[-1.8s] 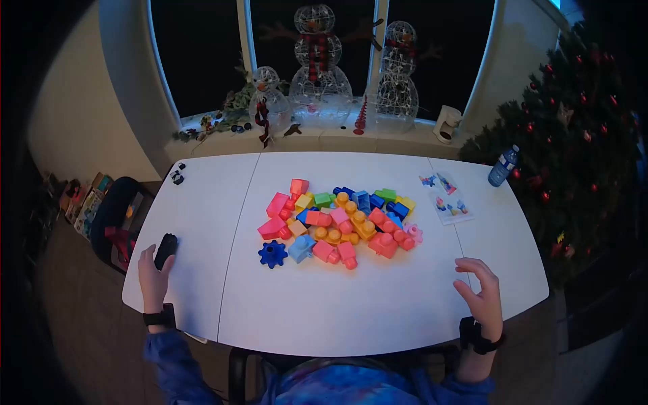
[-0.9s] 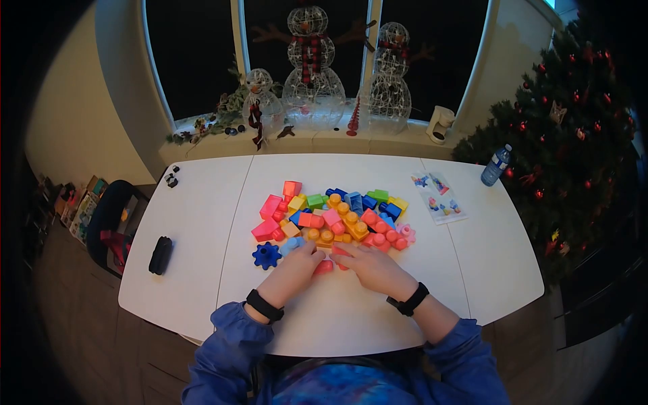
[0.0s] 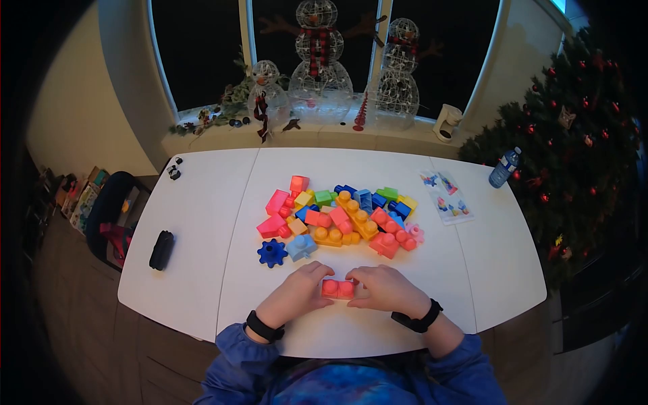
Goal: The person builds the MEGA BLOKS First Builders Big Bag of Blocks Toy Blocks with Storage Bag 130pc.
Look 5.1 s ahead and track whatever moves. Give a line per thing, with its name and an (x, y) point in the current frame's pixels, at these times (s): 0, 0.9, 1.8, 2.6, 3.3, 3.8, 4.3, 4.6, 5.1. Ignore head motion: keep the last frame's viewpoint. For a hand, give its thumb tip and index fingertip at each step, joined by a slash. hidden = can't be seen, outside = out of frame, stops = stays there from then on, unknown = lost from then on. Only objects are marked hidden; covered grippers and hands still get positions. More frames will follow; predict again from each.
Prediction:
small pink single-stud block: (340, 219) (359, 230) (363, 284) stops
small pink single-stud block: (318, 219) (318, 219) (318, 220) (364, 262) (378, 288) (378, 282) stops
red sloped block: (273, 227) (273, 227) (273, 227) (273, 227) (273, 227) (273, 227) (277, 224) (275, 216) (330, 286)
left hand: (331, 299)/(333, 275) (341, 299)/(340, 284) (323, 259)/(320, 238) (356, 277)/(359, 245) (338, 299)/(337, 281) (304, 262)/(295, 245) (286, 238)/(272, 217) (284, 229)/(271, 206) (339, 310)/(338, 267)
right hand: (351, 302)/(350, 281) (359, 238)/(359, 217) (365, 291)/(366, 265) (362, 275)/(365, 247) (370, 299)/(370, 281) (379, 291)/(383, 267) (380, 291)/(382, 273) (382, 285)/(385, 265) (344, 298)/(340, 276)

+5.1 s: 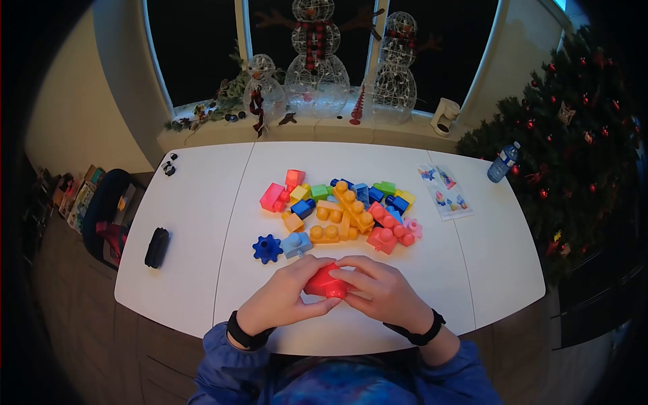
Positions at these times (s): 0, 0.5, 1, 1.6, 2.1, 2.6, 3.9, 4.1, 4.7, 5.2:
red sloped block: (326, 283) (315, 303) (318, 299) stops
red two-stud block: (274, 197) (274, 197) (274, 197) (278, 200) (320, 263) (353, 301) stops
red sloped block: (295, 178) (295, 178) (295, 178) (295, 178) (295, 178) (295, 178) (298, 176) (296, 166) (351, 270) (391, 295)
left hand: (336, 308)/(334, 264) (309, 313)/(309, 298) (311, 305)/(307, 285) (278, 216)/(278, 188) (320, 282)/(325, 239) (331, 319)/(333, 263) (299, 179)/(289, 168) (296, 169)/(287, 161) (349, 257)/(339, 253) (327, 314)/(326, 266)
right hand: (340, 296)/(337, 274) (354, 304)/(356, 284) (374, 303)/(375, 292) (375, 297)/(376, 287) (353, 284)/(347, 261) (369, 308)/(364, 294) (377, 291)/(378, 276) (380, 286)/(381, 266) (365, 273)/(354, 249) (400, 306)/(396, 289)

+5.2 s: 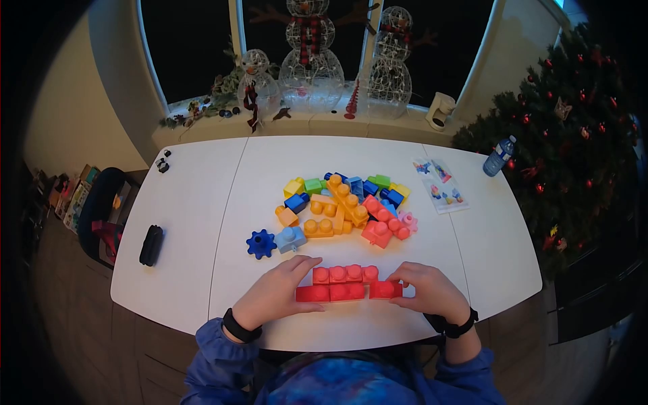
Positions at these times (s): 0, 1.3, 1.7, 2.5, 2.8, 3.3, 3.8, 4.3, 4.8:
long orange four-stud block: (346, 199) (347, 198) (346, 247) (346, 271) stops
long pink four-stud block: (386, 217) (386, 217) (386, 217) (386, 217) (386, 217) (385, 217) (351, 275) (348, 289) (346, 290)
left hand: (322, 309)/(320, 261) (313, 280)/(310, 248) (310, 271)/(305, 229) (321, 282)/(325, 264) (321, 281)/(322, 260) (312, 279)/(310, 259) (320, 292)/(321, 260) (320, 301)/(321, 288) (326, 303)/(323, 273)
right hand: (396, 301)/(392, 283) (358, 220)/(363, 207) (382, 261)/(375, 243) (377, 278)/(367, 265) (386, 270)/(382, 248) (400, 238)/(407, 225) (384, 281)/(379, 268) (378, 294)/(376, 283) (374, 298)/(376, 271)

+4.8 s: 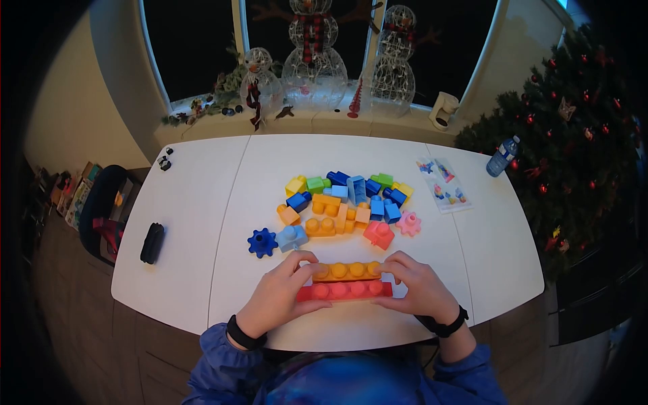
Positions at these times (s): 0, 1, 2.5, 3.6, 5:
long pink four-stud block: (347, 291) (348, 287) (348, 287) (332, 286) (348, 287)
small orange single-stud block: (288, 214) (289, 214) (321, 265) stops
orange two-stud block: (345, 218) (345, 218) (345, 218) (339, 275) (340, 276)
left hand: (327, 303)/(324, 273) (279, 224)/(290, 212) (327, 301)/(327, 248) (326, 299)/(325, 256) (324, 298)/(323, 257)
right hand: (375, 298)/(378, 272) (374, 294)/(372, 262) (365, 254)/(366, 218) (340, 295)/(335, 262) (348, 226)/(338, 188)

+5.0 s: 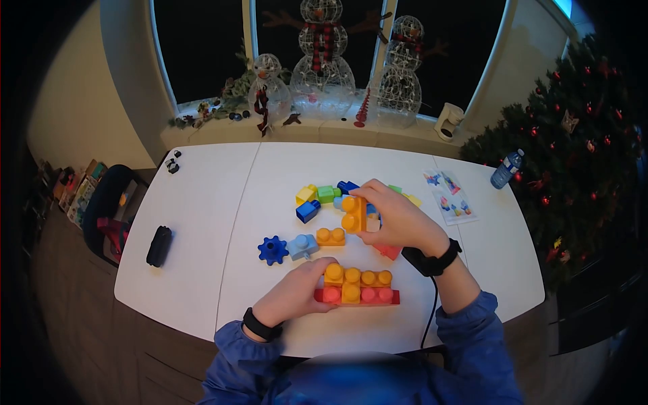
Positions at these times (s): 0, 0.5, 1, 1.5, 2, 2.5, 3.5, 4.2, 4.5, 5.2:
red sloped block: (319, 296) (318, 296) (318, 296) (317, 295) (317, 296) (317, 295) (331, 302) (321, 296) stops
long orange four-stud block: (369, 277) (385, 278) (384, 278) (384, 278) (384, 278) hidden hidden hidden hidden hidden
orange two-stud block: (353, 214) (370, 284) (371, 287) (371, 287) (371, 287) (371, 287) (371, 287) (370, 291) stops
small orange single-stud block: (373, 227) (373, 227) (373, 227) (380, 238) (388, 250) (387, 274) stops
orange two-stud block: (330, 237) (330, 237) (330, 237) (330, 237) (330, 237) (330, 237) (362, 272) stops
left hand: (335, 306)/(335, 266) (335, 307)/(335, 267) (333, 307)/(335, 264) (333, 306)/(335, 268) (335, 307)/(335, 266) (333, 307)/(338, 263) (352, 282)/(360, 264) (345, 308)/(344, 249) (348, 306)/(349, 254) (340, 309)/(339, 253)
right hand: (361, 236)/(352, 200) (376, 306)/(373, 268) (375, 264)/(377, 236) (363, 224)/(368, 213) (392, 264)/(393, 235) (391, 286)/(392, 264) (390, 286)/(392, 265) (381, 303)/(384, 260) (370, 305)/(371, 262) (383, 303)/(379, 258)

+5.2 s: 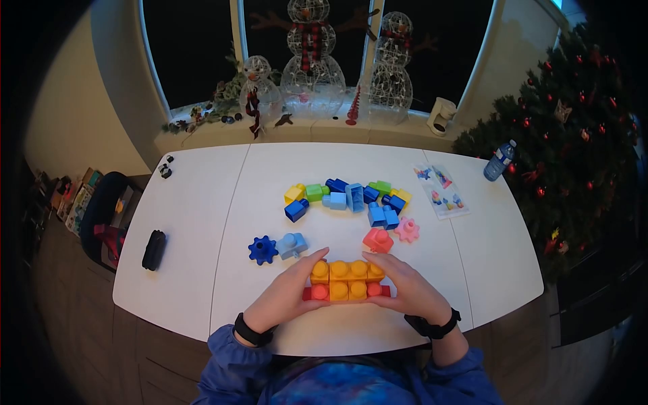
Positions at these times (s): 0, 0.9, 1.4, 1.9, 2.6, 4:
left hand: (328, 307)/(326, 250) (331, 294)/(325, 244) (331, 292)/(324, 248) (331, 292)/(323, 246) (331, 292)/(323, 245) (313, 261)/(305, 217)
right hand: (372, 299)/(365, 254) (368, 291)/(363, 243) (366, 290)/(363, 243) (366, 290)/(362, 245) (367, 289)/(364, 244) (378, 262)/(374, 245)

